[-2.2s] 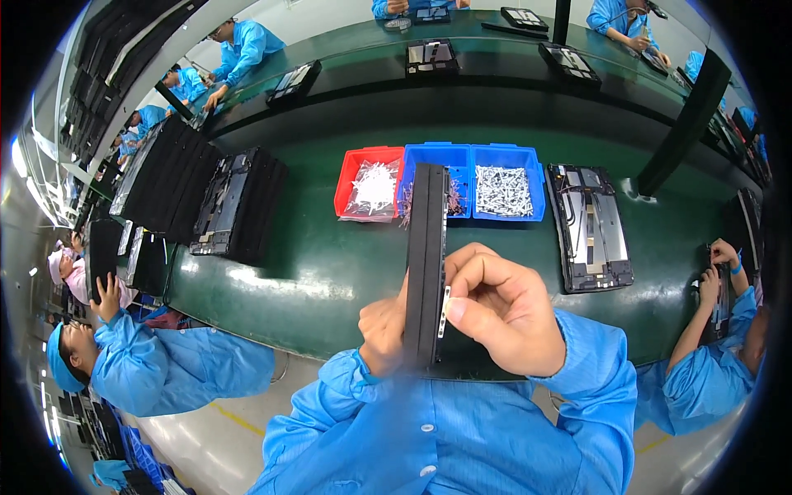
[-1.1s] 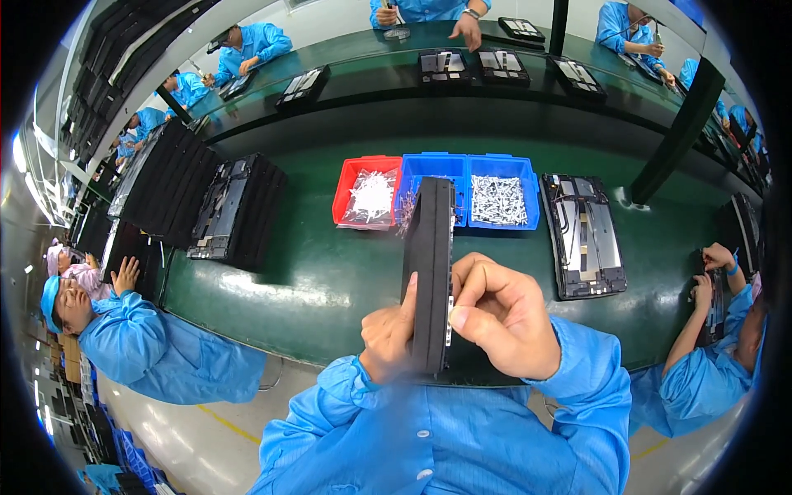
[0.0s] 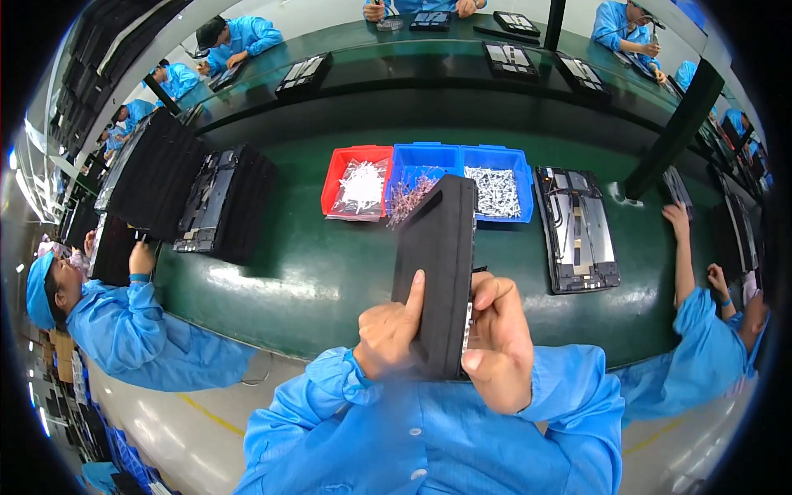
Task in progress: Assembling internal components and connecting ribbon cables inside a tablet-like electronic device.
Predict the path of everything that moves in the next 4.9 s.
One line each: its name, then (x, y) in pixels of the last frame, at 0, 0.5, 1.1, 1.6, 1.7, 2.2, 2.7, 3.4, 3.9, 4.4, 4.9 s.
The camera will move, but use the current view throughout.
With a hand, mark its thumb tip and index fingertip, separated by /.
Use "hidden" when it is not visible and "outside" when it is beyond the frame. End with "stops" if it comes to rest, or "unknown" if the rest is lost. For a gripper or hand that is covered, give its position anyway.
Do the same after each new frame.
open black tablet assembly: (438, 277) (449, 319) (440, 325) (458, 331) (471, 331) (594, 268) (602, 227) (585, 222) stops
open black tablet assembly: (678, 189) (678, 189) (678, 189) (678, 189) (678, 189) (678, 189) (678, 189) (678, 189) (678, 189) (581, 120) (575, 88)
left hand: (418, 324)/(421, 278) (440, 299)/(450, 269) (438, 282)/(455, 266) (438, 290)/(455, 274) (443, 301)/(452, 278) (383, 214)/(384, 205) (388, 219)/(385, 212) (387, 206)/(386, 200) (380, 203)/(377, 198) (390, 202)/(388, 193) (379, 207)/(379, 198)
right hand: (462, 353)/(475, 292) (500, 339)/(480, 308) (454, 354)/(431, 345) (474, 366)/(469, 346) (507, 355)/(509, 329) (635, 294)/(640, 273) (636, 232)/(633, 224) (608, 214)/(610, 207) (620, 193)/(625, 179) (612, 141)/(611, 146) (624, 113)/(624, 124)

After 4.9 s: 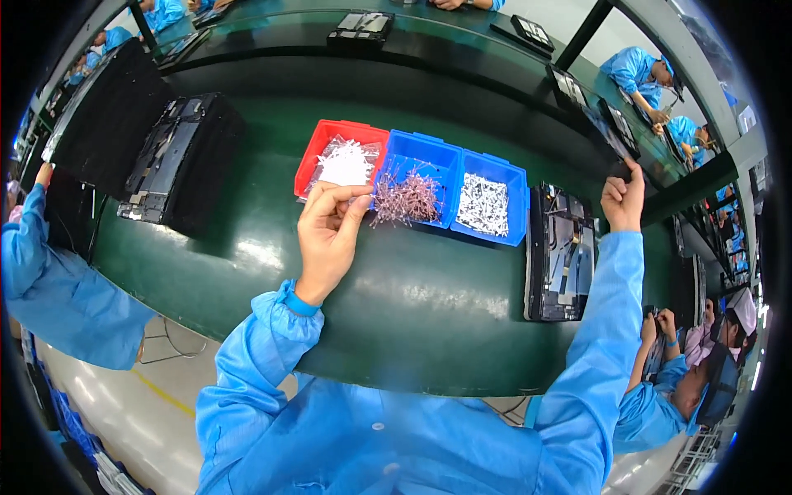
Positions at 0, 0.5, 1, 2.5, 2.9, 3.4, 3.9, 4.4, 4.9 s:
open black tablet assembly: (611, 136) (467, 335) (436, 337) (427, 340) stops
thin wired component: (372, 194) (379, 291) (420, 349) (397, 300) (391, 299) (390, 300) (390, 303) (391, 303) (399, 301)
left hand: (365, 200)/(367, 190) (364, 291)/(365, 282) (407, 354)/(409, 347) (374, 307)/(377, 277) (381, 298)/(376, 298) (379, 300)/(375, 298) (376, 303)/(373, 301) (380, 304)/(376, 303) (386, 300)/(379, 298)
right hand: (628, 160)/(624, 170) (480, 418)/(486, 401) (471, 388)/(478, 354) (409, 311)/(410, 303) (404, 313)/(404, 305) (404, 312)/(405, 305) (403, 314)/(405, 306) (405, 316)/(406, 310) (414, 314)/(418, 308)

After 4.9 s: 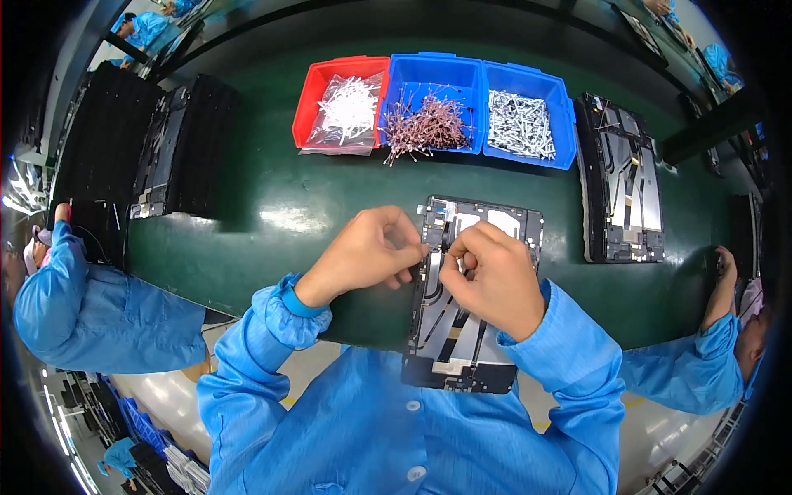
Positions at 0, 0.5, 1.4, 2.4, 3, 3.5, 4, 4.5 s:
open black tablet assembly: (471, 295) (471, 295) (471, 295) (471, 295) (471, 295) (467, 305) (425, 213) (419, 213)
small white button strip: hidden hidden hidden (446, 266) (512, 245) (510, 277) (555, 338) (458, 320)
left hand: (421, 251)/(413, 249) (416, 236)/(405, 241) (408, 232)/(400, 235) (430, 242)/(437, 258) (321, 116)/(323, 102) (442, 297)/(437, 263) (427, 284)/(417, 249) (420, 270)/(402, 229)
right hand: (454, 265)/(458, 258) (519, 138)/(520, 133) (498, 133)/(499, 129) (455, 273)/(454, 258) (515, 241)/(515, 240) (512, 281)/(514, 279) (580, 328)/(573, 320) (471, 313)/(478, 314)

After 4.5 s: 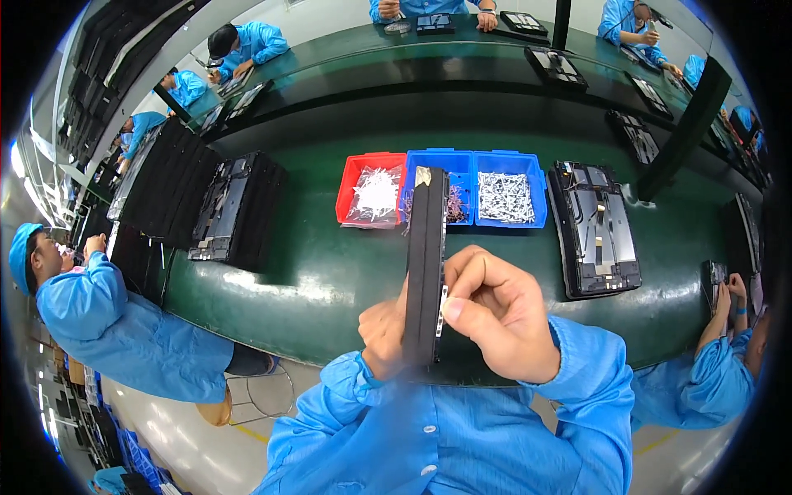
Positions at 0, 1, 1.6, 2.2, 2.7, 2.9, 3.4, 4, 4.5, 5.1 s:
open black tablet assembly: (426, 266) (430, 269) (433, 269) (437, 276) (421, 267) (533, 274) (604, 223) stops
open black tablet assembly: (634, 136) (634, 136) (634, 136) (634, 136) (634, 136) (634, 136) (634, 136) (634, 136) (557, 116) (581, 94)
small white button strip: (442, 311) (447, 317) (452, 317) (464, 325) hidden hidden hidden hidden hidden hidden
left hand: (428, 307)/(413, 274) (433, 306)/(416, 271) (436, 310)/(420, 273) (435, 316)/(424, 278) (417, 322)/(403, 294) (519, 276)/(508, 241) (595, 302)/(568, 236) (596, 303)/(568, 235) (508, 287)/(505, 271) (426, 243)/(422, 230)
right hand: (449, 307)/(453, 307) (452, 314)/(461, 312) (457, 316)/(464, 316) (466, 317)/(472, 296) (541, 293)/(558, 235) (591, 277)/(596, 243) (639, 218)/(634, 207) (637, 170)/(633, 188) (608, 136)/(609, 147) (676, 132)/(662, 128)

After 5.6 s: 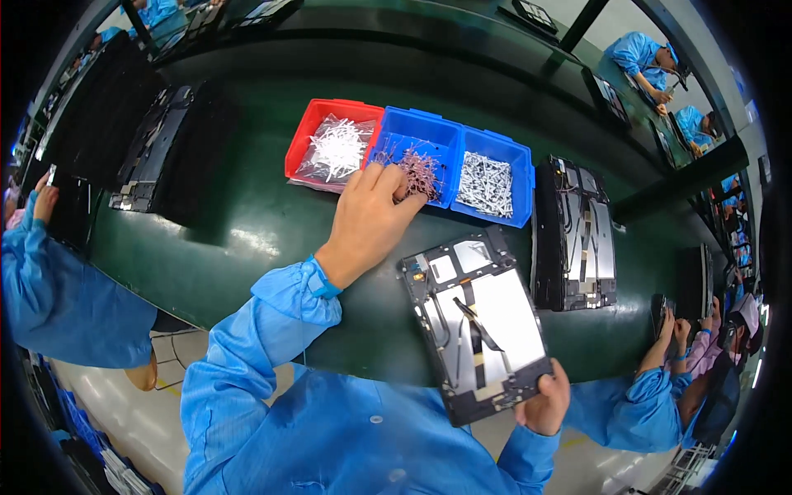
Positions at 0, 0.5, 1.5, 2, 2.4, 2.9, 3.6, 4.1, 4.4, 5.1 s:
open black tablet assembly: (476, 324) (425, 324) stops
thin wired component: hidden hidden (408, 167) (437, 304) (399, 310) (391, 273) (389, 274) (387, 277) (388, 277) (403, 275)
left hand: (412, 208)/(421, 199) (415, 186)/(414, 179) (404, 171)/(398, 165) (426, 305)/(426, 295) (391, 314)/(390, 302) (373, 274)/(374, 262) (381, 276)/(372, 275) (377, 281)/(370, 278) (377, 277)/(373, 275) (391, 278)/(384, 270)
right hand: (551, 377)/(533, 364) (459, 403)/(457, 405) (557, 241)/(607, 221) (425, 343)/(434, 286) (412, 322)/(413, 312) (401, 283)/(402, 275) (403, 284)/(403, 282) (401, 289)/(400, 281) (402, 289)/(401, 282) (425, 267)/(432, 263)

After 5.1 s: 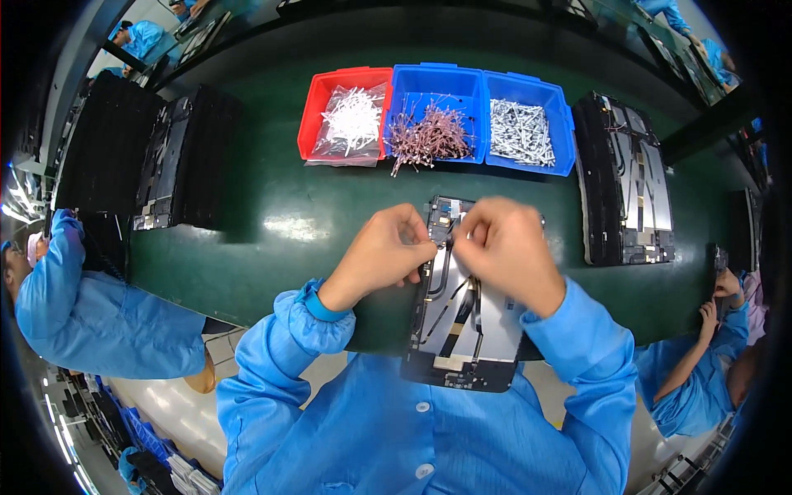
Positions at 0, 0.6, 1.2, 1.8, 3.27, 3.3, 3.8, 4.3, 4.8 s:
open black tablet assembly: (471, 295) (471, 295) (471, 295) (471, 295) (471, 295) (471, 295) (469, 316) (427, 212) (444, 225)
small white button strip: hidden hidden hidden (458, 244) (475, 264) (478, 266) (511, 276) (559, 339) (509, 334)
left hand: (431, 250)/(422, 242) (419, 234)/(413, 229) (418, 233)/(413, 229) (446, 244)/(446, 242) (473, 287)/(477, 238) (473, 287)/(476, 235) (469, 310)/(468, 290) (429, 276)/(424, 254) (446, 277)/(440, 233)
right hand: (466, 233)/(473, 228) (510, 142)/(514, 141) (518, 126)/(519, 124) (473, 252)/(467, 238) (484, 261)/(482, 261) (484, 262)/(482, 262) (517, 281)/(519, 275) (568, 335)/(570, 323) (523, 331)/(530, 329)

